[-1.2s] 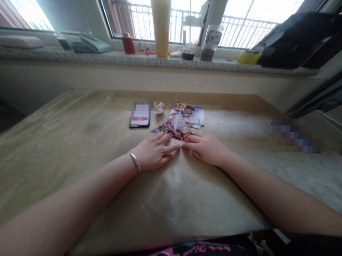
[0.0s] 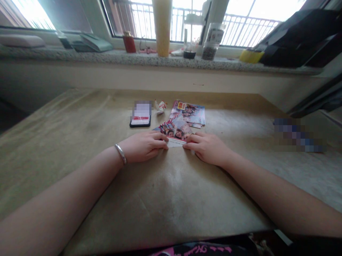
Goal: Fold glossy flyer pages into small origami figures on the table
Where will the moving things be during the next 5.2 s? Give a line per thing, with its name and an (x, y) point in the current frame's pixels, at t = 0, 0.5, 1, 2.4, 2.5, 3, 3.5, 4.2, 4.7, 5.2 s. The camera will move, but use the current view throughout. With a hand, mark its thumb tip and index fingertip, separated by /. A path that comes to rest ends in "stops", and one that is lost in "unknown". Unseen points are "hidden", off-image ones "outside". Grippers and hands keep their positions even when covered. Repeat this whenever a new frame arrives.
glossy square flyer sheet: (175, 133) (175, 133) (175, 134) (177, 134) (178, 134) (185, 139) (185, 147) (181, 139) (181, 135) (184, 136)
left hand: (162, 148)/(168, 150) (153, 147)/(160, 152) (157, 150)/(167, 151) (158, 147)/(158, 151) (160, 148)/(162, 146) (164, 152)/(166, 150) (167, 157)/(176, 149) (166, 149)/(173, 140) (167, 151)/(176, 143) (168, 154)/(175, 145)
right hand: (194, 148)/(185, 148) (194, 148)/(184, 148) (191, 148)/(180, 147) (210, 140)/(204, 146) (209, 138)/(203, 141) (201, 135)/(193, 127) (200, 137)/(192, 137) (199, 140)/(189, 134) (197, 140)/(192, 137) (193, 150)/(192, 154)

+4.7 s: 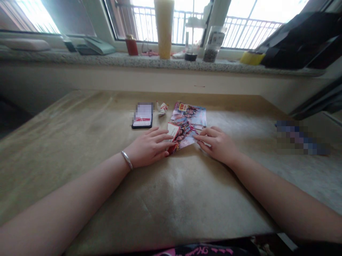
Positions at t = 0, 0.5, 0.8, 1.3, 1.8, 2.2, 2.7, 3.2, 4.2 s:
glossy square flyer sheet: (182, 137) (185, 138) (188, 138) (192, 140) (192, 140) (193, 141) (196, 141) (193, 138) (190, 141)
left hand: (168, 152)/(177, 144) (169, 155)/(176, 147) (170, 158)/(178, 147) (171, 160)/(180, 146) (172, 158)/(181, 150) (172, 158)/(181, 150) (173, 161)/(183, 153) (174, 160)/(184, 153) (174, 157)/(180, 154)
right hand: (199, 142)/(193, 139) (195, 152)/(193, 155) (198, 149)/(197, 154) (200, 140)/(203, 144) (200, 140)/(202, 142) (199, 139)/(201, 142) (203, 136)/(202, 133) (187, 148)/(189, 150) (186, 146)/(190, 147)

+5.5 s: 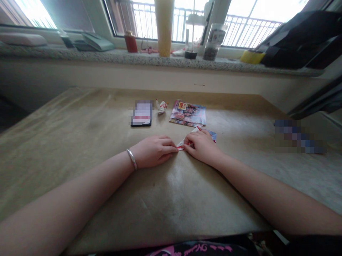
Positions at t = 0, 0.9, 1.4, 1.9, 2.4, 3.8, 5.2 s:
glossy square flyer sheet: (191, 139) (192, 138) (191, 139) (193, 138) (197, 134) (188, 134) (187, 133)
left hand: (173, 154)/(179, 152) (169, 152)/(176, 154) (165, 152)/(173, 155) (171, 152)/(179, 151) (170, 153)/(180, 150) (169, 149)/(177, 147) (172, 156)/(180, 146)
right hand: (183, 146)/(187, 146) (184, 146)/(187, 147) (183, 147)/(187, 147) (184, 144)/(182, 145) (184, 149)/(179, 151) (186, 147)/(178, 147) (188, 145)/(181, 144)

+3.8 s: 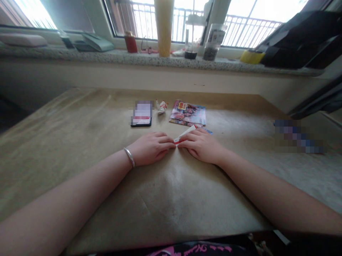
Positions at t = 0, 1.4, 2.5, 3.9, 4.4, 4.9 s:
left hand: (168, 149)/(177, 147) (172, 156)/(180, 146) (172, 155)/(180, 147) (165, 152)/(176, 148) (160, 150)/(172, 150) (159, 149)/(170, 151)
right hand: (185, 147)/(178, 147) (187, 145)/(180, 144) (193, 146)/(185, 145) (210, 143)/(198, 145) (212, 141)/(202, 145) (216, 140)/(207, 145)

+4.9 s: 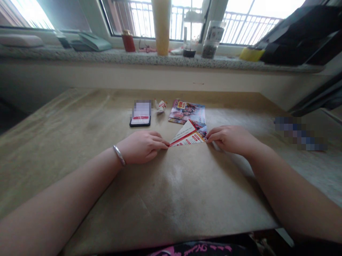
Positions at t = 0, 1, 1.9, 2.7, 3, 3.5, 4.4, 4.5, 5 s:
glossy square flyer sheet: (190, 135) (188, 136) (189, 136) (178, 140) (180, 138) (183, 138) (177, 137) stops
left hand: (158, 149)/(169, 151) (164, 150)/(171, 150) (164, 148)/(168, 150) (162, 149)/(172, 147) (163, 150)/(174, 147) (165, 148)/(177, 145) (175, 159)/(181, 144) (177, 158)/(184, 146) (169, 141)/(169, 126)
right hand: (216, 139)/(207, 144) (204, 143)/(197, 147) (206, 142)/(203, 141) (193, 141)/(188, 135) (194, 137)/(190, 124) (196, 138)/(193, 139) (190, 146)/(182, 144) (191, 144)/(183, 145) (194, 144)/(190, 147)

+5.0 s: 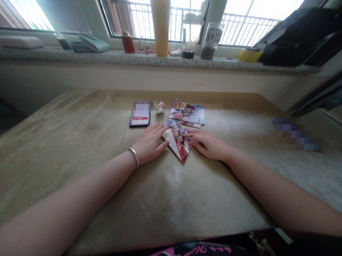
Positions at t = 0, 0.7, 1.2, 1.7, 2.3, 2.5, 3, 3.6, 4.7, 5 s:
glossy square flyer sheet: (178, 140) (178, 140) (176, 142) (174, 137) (174, 133) (173, 134) (174, 133) (171, 140) (170, 144) (170, 140)
left hand: (169, 142)/(169, 127) (167, 146)/(172, 139) (159, 144)/(166, 143) (159, 142)/(156, 142) (162, 139)/(156, 139) (161, 141)/(157, 137) (155, 144)/(156, 138) (148, 139)/(151, 142) (152, 145)/(160, 141) (152, 142)/(161, 140)
right hand: (194, 145)/(189, 148) (189, 149)/(180, 140) (193, 151)/(183, 141) (191, 141)/(187, 142) (189, 138)/(192, 140) (189, 137)/(194, 136) (194, 137)/(191, 134) (192, 144)/(190, 146) (188, 153)/(181, 152) (189, 149)/(186, 149)

